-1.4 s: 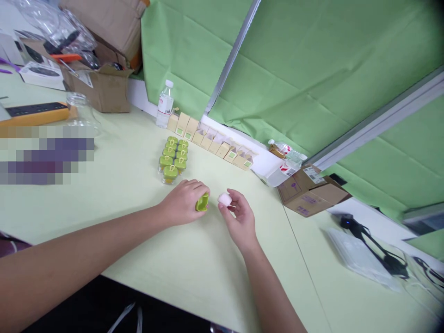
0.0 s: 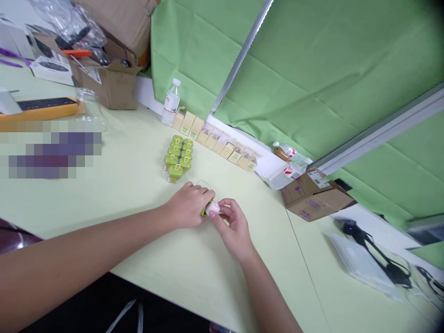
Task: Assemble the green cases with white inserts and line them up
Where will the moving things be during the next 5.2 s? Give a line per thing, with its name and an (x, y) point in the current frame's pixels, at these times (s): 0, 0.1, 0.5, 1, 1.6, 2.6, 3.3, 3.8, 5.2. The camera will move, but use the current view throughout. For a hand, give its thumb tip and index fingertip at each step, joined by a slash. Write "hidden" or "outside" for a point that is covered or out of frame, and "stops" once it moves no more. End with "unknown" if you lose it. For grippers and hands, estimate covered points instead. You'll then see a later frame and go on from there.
green case lid: (206, 208) (206, 208) (205, 210) (205, 210) (203, 214) (203, 210) (206, 209) (205, 209) (220, 206)
left hand: (208, 212)/(209, 204) (207, 212)/(208, 205) (206, 214)/(210, 206) (210, 217)/(212, 206) (211, 220)/(214, 208) (210, 218)/(214, 207) (217, 216)/(219, 206) (217, 217)/(223, 206) (219, 214)/(224, 200)
right hand: (212, 211)/(218, 207) (211, 213)/(216, 208) (209, 214)/(212, 205) (210, 217)/(209, 207) (210, 220)/(207, 214) (205, 218)/(210, 210) (216, 210)/(224, 202) (213, 212)/(210, 205) (224, 202)/(220, 205)

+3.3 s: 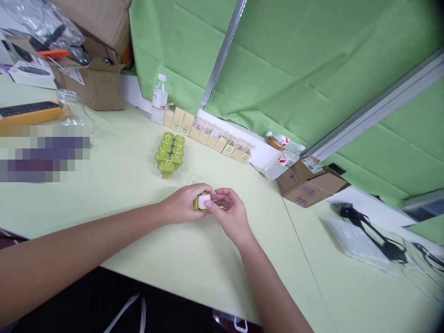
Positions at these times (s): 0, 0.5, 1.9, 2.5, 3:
green case lid: (198, 202) (198, 201) (213, 197) (219, 194) (215, 194)
white insert: (204, 201) (206, 199) (204, 196) (215, 198) (210, 198)
clear plastic case base: (194, 180) hidden hidden (197, 183) (203, 202)
left hand: (210, 207)/(212, 197) (210, 208)/(215, 196) (212, 205)/(215, 191) (199, 194)/(205, 174) (204, 210)/(212, 188)
right hand: (207, 201)/(216, 193) (204, 203)/(202, 197) (216, 193)/(212, 197) (227, 189)/(226, 193) (223, 193)/(221, 191)

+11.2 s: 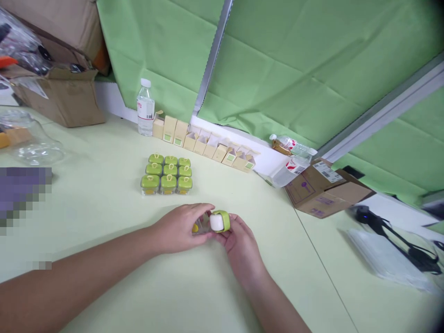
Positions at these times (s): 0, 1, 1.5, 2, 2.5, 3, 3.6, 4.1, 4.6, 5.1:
green case lid: (224, 220) (220, 225) (220, 225) (207, 226) (209, 224) (219, 223) (220, 234) (218, 228) stops
white insert: (216, 222) (212, 233) (215, 234) (214, 231) (214, 229) (215, 229) (213, 242) (213, 245) (218, 237) hidden
clear plastic case base: (201, 226) hidden hidden hidden hidden (196, 208) stops
left hand: (207, 233)/(215, 210) (203, 234)/(230, 219) (204, 239)/(231, 222) (215, 245)/(218, 223) (213, 236)/(224, 219) (206, 238)/(230, 217) (205, 244)/(233, 230) (206, 244)/(233, 235) (204, 243)/(234, 234) (205, 247)/(230, 236)
right hand: (228, 214)/(224, 219) (213, 226)/(211, 213) (217, 224)/(210, 233) (219, 240)/(212, 235) (215, 235)/(212, 223) (216, 232)/(211, 219) (210, 236)/(209, 232) (212, 242)/(209, 234) (210, 237)/(206, 226) (210, 242)/(210, 239)

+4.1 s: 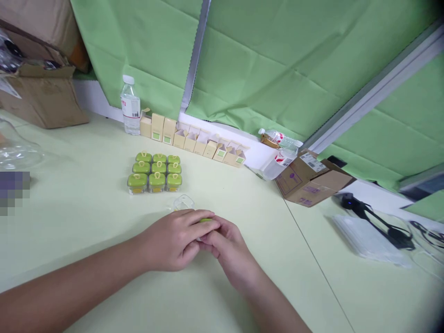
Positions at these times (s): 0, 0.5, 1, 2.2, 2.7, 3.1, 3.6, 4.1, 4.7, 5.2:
green case lid: (206, 221) (204, 219) (204, 222) (199, 220) (196, 205) (196, 205) (196, 208) (199, 209) (205, 223) (206, 223)
white insert: (201, 238) (206, 230) hidden (215, 222) (216, 216) (216, 215) (213, 218) stops
left hand: (195, 238)/(221, 227) (194, 237)/(222, 225) (195, 240)/(219, 228) (193, 226)/(209, 213) (195, 215)/(202, 197) (198, 215)/(201, 196) (198, 217)/(201, 199) (201, 221)/(205, 199) (201, 229)/(214, 214) (198, 224)/(215, 219)
right hand: (200, 234)/(197, 227) (198, 230)/(195, 220) (198, 234)/(199, 231) (211, 230)/(205, 215) (212, 222)/(214, 210) (213, 221)/(217, 210) (212, 224)/(213, 213) (222, 217)/(221, 207) (217, 221)/(216, 216) (208, 227)/(201, 220)

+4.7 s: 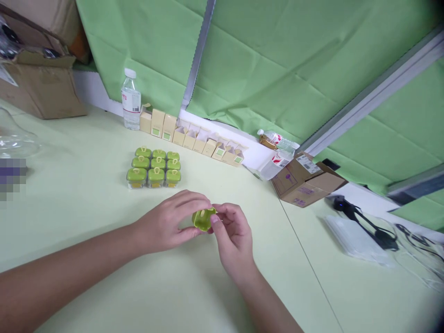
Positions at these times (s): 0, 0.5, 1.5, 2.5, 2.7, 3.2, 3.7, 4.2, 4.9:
green case lid: (203, 218) (204, 218) (204, 222) (202, 227) (202, 227) (203, 228) (197, 208) (197, 211) (197, 213)
left hand: (199, 224)/(213, 210) (196, 219)/(214, 214) (195, 224)/(218, 219) (195, 226)/(220, 220) (196, 227)/(219, 220) (198, 227)/(217, 221) (199, 217)/(207, 202) stops
right hand: (215, 216)/(214, 212) (206, 222)/(200, 215) (204, 223)/(201, 220) (205, 225)/(201, 224) (206, 224)/(202, 224) (208, 224)/(204, 226) (217, 216)/(217, 224) (223, 213)/(225, 213) (220, 207)/(219, 211)

